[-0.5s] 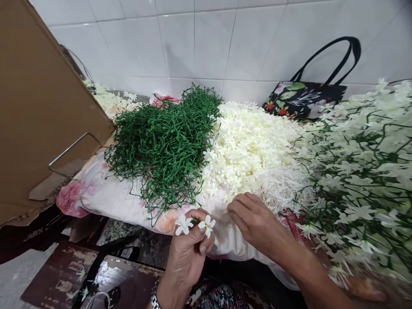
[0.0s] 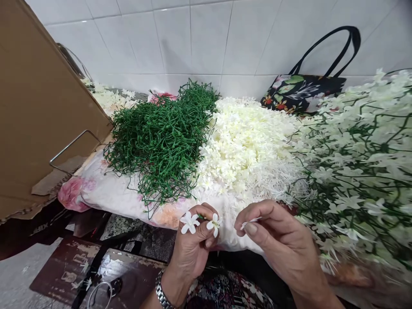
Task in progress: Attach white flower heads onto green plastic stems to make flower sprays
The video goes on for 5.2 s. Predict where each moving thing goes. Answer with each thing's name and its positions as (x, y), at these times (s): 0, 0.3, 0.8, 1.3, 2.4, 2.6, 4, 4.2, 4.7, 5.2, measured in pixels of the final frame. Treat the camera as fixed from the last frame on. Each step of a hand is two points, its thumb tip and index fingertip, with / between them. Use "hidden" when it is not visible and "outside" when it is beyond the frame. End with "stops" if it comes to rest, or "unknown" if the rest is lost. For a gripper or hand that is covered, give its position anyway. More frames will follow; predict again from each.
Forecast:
green stem with white flower: (192, 221) (202, 229) (201, 233) (209, 236) (224, 243) (223, 241) (222, 236) (224, 239) (229, 237) (227, 235)
white flower head: (214, 225) (226, 229) (223, 227) (236, 225) (231, 230) (228, 227) (229, 226) (229, 225) (227, 222) (227, 222)
white plastic stamen: (248, 223) (230, 224) (226, 225) hidden hidden hidden hidden hidden hidden hidden
left hand: (215, 224)/(211, 222) (228, 229)/(224, 230) (224, 227)/(226, 229) (226, 231)/(233, 227) (218, 244)/(216, 253) (217, 242)/(215, 249) (216, 238)/(224, 248) (216, 242)/(224, 249) (216, 245)/(223, 245) (217, 241)/(224, 244)
right hand: (243, 222)/(245, 225) (232, 226)/(231, 229) (230, 229)/(227, 232) (240, 226)/(235, 227) (235, 229)/(232, 235) (232, 225)/(231, 234) (238, 228)/(233, 228) (236, 226)/(233, 232) (234, 223)/(231, 228) (233, 222)/(230, 228)

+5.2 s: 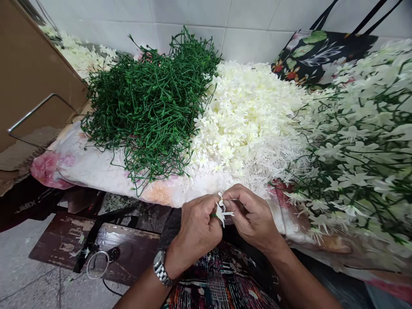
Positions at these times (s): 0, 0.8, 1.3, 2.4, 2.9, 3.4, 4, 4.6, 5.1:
green stem with white flower: (220, 212) (211, 202) (204, 201) (214, 214) (214, 213) (217, 210) (213, 204) (210, 200) (208, 201)
left hand: (209, 218)/(216, 220) (218, 205)/(217, 215) (213, 201)/(210, 212) (205, 212)/(220, 208) (214, 205)/(224, 208) (211, 205)/(225, 208) (209, 200)/(220, 202) (209, 201)/(216, 202) (222, 205)/(210, 220)
right hand: (227, 199)/(224, 206) (227, 195)/(226, 205) (221, 196)/(218, 203) (227, 203)/(225, 208) (229, 202)/(226, 206) (229, 199)/(227, 206) (223, 193)/(221, 200) (223, 194)/(220, 197) (231, 201)/(223, 207)

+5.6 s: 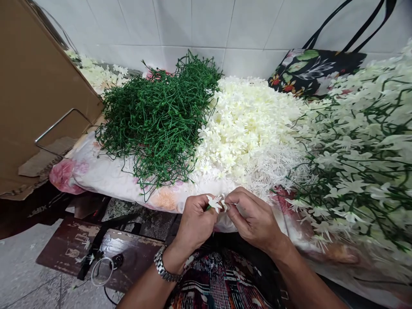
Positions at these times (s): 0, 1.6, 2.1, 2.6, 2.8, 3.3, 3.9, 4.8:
green stem with white flower: (216, 203) (220, 211) hidden hidden hidden hidden hidden hidden
white flower head: hidden hidden hidden hidden hidden (228, 193) (206, 199) (219, 210)
white plastic stamen: hidden hidden hidden hidden hidden (244, 189) (236, 187) (224, 213)
left hand: (221, 205)/(219, 214) (217, 207)/(228, 213) (230, 213)/(240, 196) (214, 195)/(224, 197) (222, 194)/(231, 198) (221, 190)/(230, 195) (207, 199)/(203, 197) (221, 208)/(219, 206)

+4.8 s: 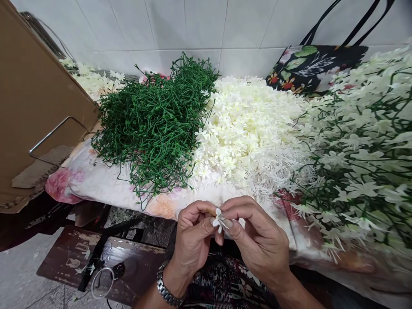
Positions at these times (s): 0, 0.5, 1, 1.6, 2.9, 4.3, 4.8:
white flower head: (219, 221) (222, 219) (233, 210) (231, 209) (233, 212) (253, 208) (249, 220)
green plastic stem: hidden hidden hidden hidden hidden (225, 209) (234, 225)
thin curved green stem: hidden hidden hidden hidden hidden (232, 187) (227, 177)
left hand: (220, 219)/(218, 217) (221, 217)/(221, 222) (198, 218)/(209, 215) (159, 200)/(162, 210) (148, 215)/(147, 236) (218, 192)/(231, 186) (226, 215)/(239, 208)
right hand: (228, 217)/(224, 222) (226, 228)/(220, 210) (239, 211)/(234, 213) (238, 212)/(233, 212) (238, 216)/(234, 213) (256, 210)/(254, 210) (256, 222)/(253, 224)

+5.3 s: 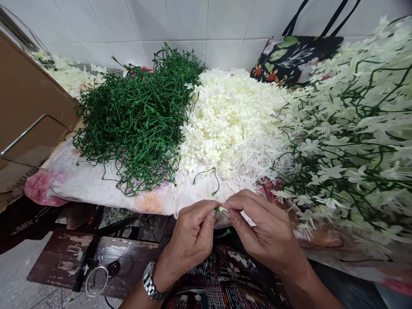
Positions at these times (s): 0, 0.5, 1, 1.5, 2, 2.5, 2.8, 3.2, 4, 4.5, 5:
white flower head: (223, 210) (221, 206) (219, 204) (220, 206) (220, 211) (222, 207) (223, 206) (211, 209) (186, 214) (199, 204) (213, 188)
green plastic stem: (218, 216) (217, 214) (217, 214) (215, 216) (217, 214) (218, 211) (221, 211) (207, 215) (200, 207) (210, 199) (209, 186)
left hand: (213, 210)/(222, 218) (214, 205)/(211, 225) (214, 205)/(208, 224) (211, 206)/(210, 225) (212, 212)/(213, 229) (214, 207)/(215, 225) (213, 209)/(213, 226) (202, 202)/(203, 219) (205, 206)/(209, 214) (212, 200)/(215, 205) (213, 191)/(222, 187)
right hand: (230, 208)/(223, 213) (225, 204)/(221, 212) (222, 203)/(219, 212) (221, 207)/(217, 203) (228, 209)/(222, 215) (228, 206)/(225, 213) (228, 206)/(226, 214) (221, 220)/(217, 214) (237, 191)/(230, 189) (236, 192)/(231, 197) (233, 189)/(227, 196)

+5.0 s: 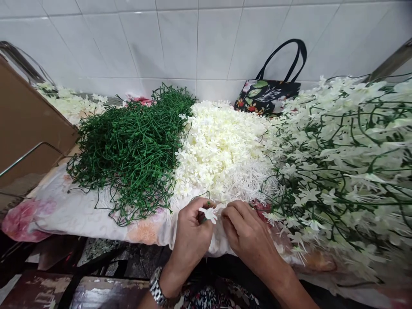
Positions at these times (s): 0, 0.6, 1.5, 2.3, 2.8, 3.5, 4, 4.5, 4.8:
white flower head: (209, 215) (204, 213) (198, 210) (210, 223) (188, 213) (193, 227) (198, 233) (195, 241) (207, 252)
green plastic stem: (205, 212) (218, 201) (203, 210) (206, 218) (193, 213) (196, 219) (202, 226) (205, 230) (210, 236)
white flower head: hidden hidden (214, 209) (218, 218) (206, 215) (211, 224) (219, 225) (221, 231) (219, 234)
white plastic stamen: hidden (236, 215) (224, 209) (222, 218) (213, 218) hidden hidden hidden hidden
left hand: (209, 218)/(217, 213) (210, 210)/(222, 202) (213, 209)/(211, 208) (210, 223)/(220, 220) (207, 212)/(199, 212) (208, 223)/(209, 224) (210, 230)/(218, 227) (210, 232)/(218, 227) (207, 240)/(226, 240)
right hand: (228, 214)/(223, 222) (243, 216)/(237, 220) (231, 212)/(226, 218) (228, 215)/(221, 222) (230, 214)/(223, 206) (219, 226)/(215, 225) (224, 225)/(218, 224) (226, 227)/(225, 235) (223, 230)/(221, 237)

